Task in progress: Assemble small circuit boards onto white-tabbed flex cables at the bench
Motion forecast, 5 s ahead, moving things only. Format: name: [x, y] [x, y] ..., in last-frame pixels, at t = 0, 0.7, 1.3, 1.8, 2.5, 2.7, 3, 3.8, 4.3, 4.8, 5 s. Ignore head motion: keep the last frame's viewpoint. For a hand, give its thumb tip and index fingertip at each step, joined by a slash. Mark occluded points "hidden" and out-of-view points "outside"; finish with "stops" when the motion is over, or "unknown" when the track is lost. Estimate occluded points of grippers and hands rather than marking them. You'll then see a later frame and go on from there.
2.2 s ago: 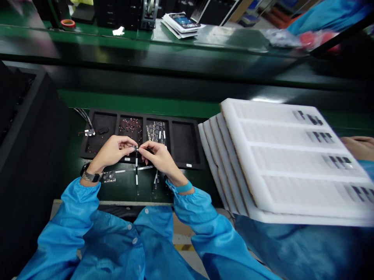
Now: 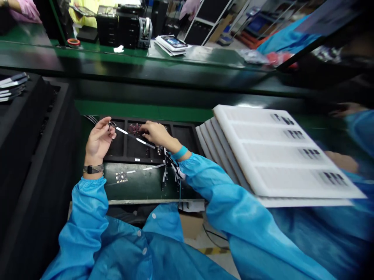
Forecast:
small circuit board with white-tabbed flex cable: [130, 135] [123, 127] [132, 133] [144, 135] [143, 136] [143, 136] [143, 136] [144, 137] [144, 140] stops
left hand: [111, 124]/[110, 118] [109, 124]/[106, 121] [130, 134]/[124, 128] [143, 142]/[135, 138] [143, 142]/[134, 140] [142, 143]/[134, 141] [144, 144]/[135, 141] [145, 145]/[136, 142] stops
right hand: [146, 135]/[141, 132] [143, 133]/[140, 133] [145, 139]/[144, 140] [143, 144]/[144, 147] [145, 145]/[144, 147] [145, 146]/[143, 148] [144, 146]/[144, 148] [143, 147]/[144, 150] stops

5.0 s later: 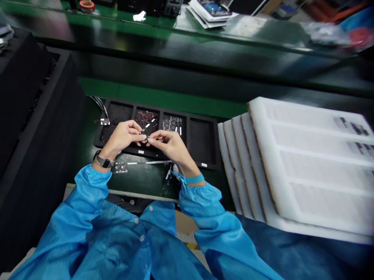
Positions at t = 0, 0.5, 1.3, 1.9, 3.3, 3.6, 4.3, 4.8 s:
small circuit board with white-tabbed flex cable: [146, 129] [149, 127] [95, 91] [100, 106] [108, 115] [108, 115] [108, 115] hidden
small circuit board with white-tabbed flex cable: [129, 164] [129, 164] [129, 164] [129, 164] [130, 162] [130, 161] [133, 139] [149, 112]
left hand: [151, 138]/[141, 132] [142, 124]/[139, 116] [90, 101]/[89, 97] [115, 119]/[119, 119] [116, 168]/[117, 165] [116, 168]/[115, 166] [118, 149]/[113, 142] [133, 123]/[126, 114]
right hand: [146, 140]/[148, 142] [151, 131]/[152, 135] [153, 128]/[152, 131] [154, 129]/[152, 132] [147, 138]/[147, 134] [147, 138]/[146, 134] [151, 133]/[153, 134] [151, 132]/[153, 133]

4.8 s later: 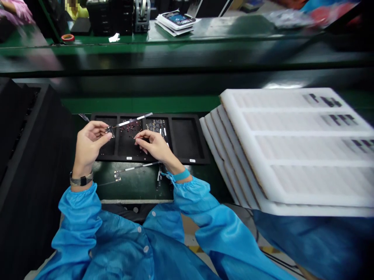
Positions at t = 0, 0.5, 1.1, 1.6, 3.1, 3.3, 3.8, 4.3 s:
small circuit board with white-tabbed flex cable: [124, 123] [117, 125] [117, 126] [120, 126] [127, 166] [129, 167] [128, 168] [129, 171]
left hand: [113, 135]/[107, 128] [112, 134]/[106, 127] [114, 135]/[108, 128] [115, 134]/[110, 127] [127, 149]/[132, 149] [127, 149]/[132, 149] [128, 150]/[131, 150] [129, 155]/[130, 154]
right hand: [133, 140]/[136, 140] [134, 148]/[136, 141] [132, 144]/[134, 146] [134, 144]/[134, 145] [127, 152]/[133, 153] [127, 151]/[133, 152] [128, 152]/[134, 153] [129, 158]/[133, 157]

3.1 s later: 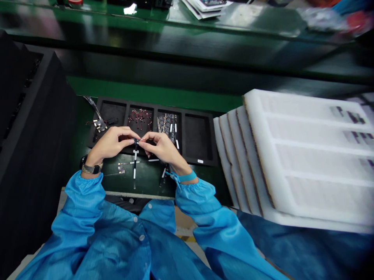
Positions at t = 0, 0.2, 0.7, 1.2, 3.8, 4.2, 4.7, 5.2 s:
small circuit board with white-tabbed flex cable: [135, 159] [136, 160] [135, 161] [137, 165] [119, 137] [115, 131] [102, 110] [125, 117]
left hand: [135, 141]/[141, 141] [135, 141]/[140, 141] [136, 141]/[140, 142] [138, 148]/[139, 147] [104, 128]/[112, 120] [96, 123]/[102, 116] [93, 117]/[89, 113] [127, 123]/[118, 119]
right hand: [136, 144]/[141, 145] [136, 143]/[141, 144] [136, 144]/[141, 146] [138, 151]/[141, 149] unknown

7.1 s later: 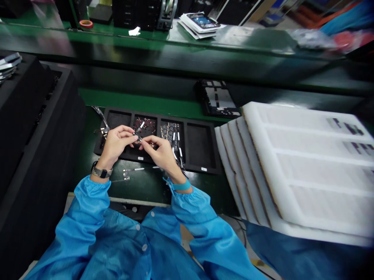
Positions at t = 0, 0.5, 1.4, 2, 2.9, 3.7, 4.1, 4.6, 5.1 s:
small circuit board with white-tabbed flex cable: [138, 170] [138, 170] [138, 170] [138, 170] [138, 170] [134, 165] [138, 152] [155, 128] [144, 169]
left hand: [140, 137]/[134, 133] [141, 140]/[134, 135] [140, 137]/[133, 131] [187, 81]/[193, 78] [116, 174]/[116, 166] [123, 171]/[120, 169] [126, 159]/[120, 153] [144, 127]/[141, 121] [141, 138]/[144, 136]
right hand: [140, 141]/[139, 146] [139, 143]/[140, 149] [144, 143]/[145, 144] [202, 126]/[203, 123] [188, 133]/[192, 128] [165, 140]/[164, 137] [170, 139]/[168, 138] [172, 136]/[166, 140] [175, 137]/[171, 143]

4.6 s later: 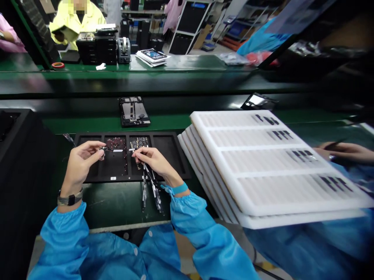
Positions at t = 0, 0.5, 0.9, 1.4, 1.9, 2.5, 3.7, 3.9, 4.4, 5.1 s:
small circuit board with white-tabbed flex cable: [115, 150] [107, 193] [125, 184] [127, 185] [125, 188] [125, 189] [102, 167] [91, 151] [81, 143] [83, 145]
left hand: [104, 151]/[102, 146] [101, 163]/[105, 159] [123, 167]/[124, 163] [125, 169]/[127, 166] [126, 171]/[124, 169] [126, 172]/[125, 171] [94, 154]/[94, 150] [71, 141]/[69, 140] [59, 140]/[56, 141] [61, 139]/[60, 140]
right hand: [134, 154]/[133, 157] [136, 155]/[137, 160] [130, 162]/[132, 166] [125, 168]/[127, 171] [124, 172]/[127, 174] [124, 174]/[126, 174] [129, 156]/[133, 157] [126, 152]/[129, 153] [110, 155]/[109, 155] [124, 160]/[121, 161]

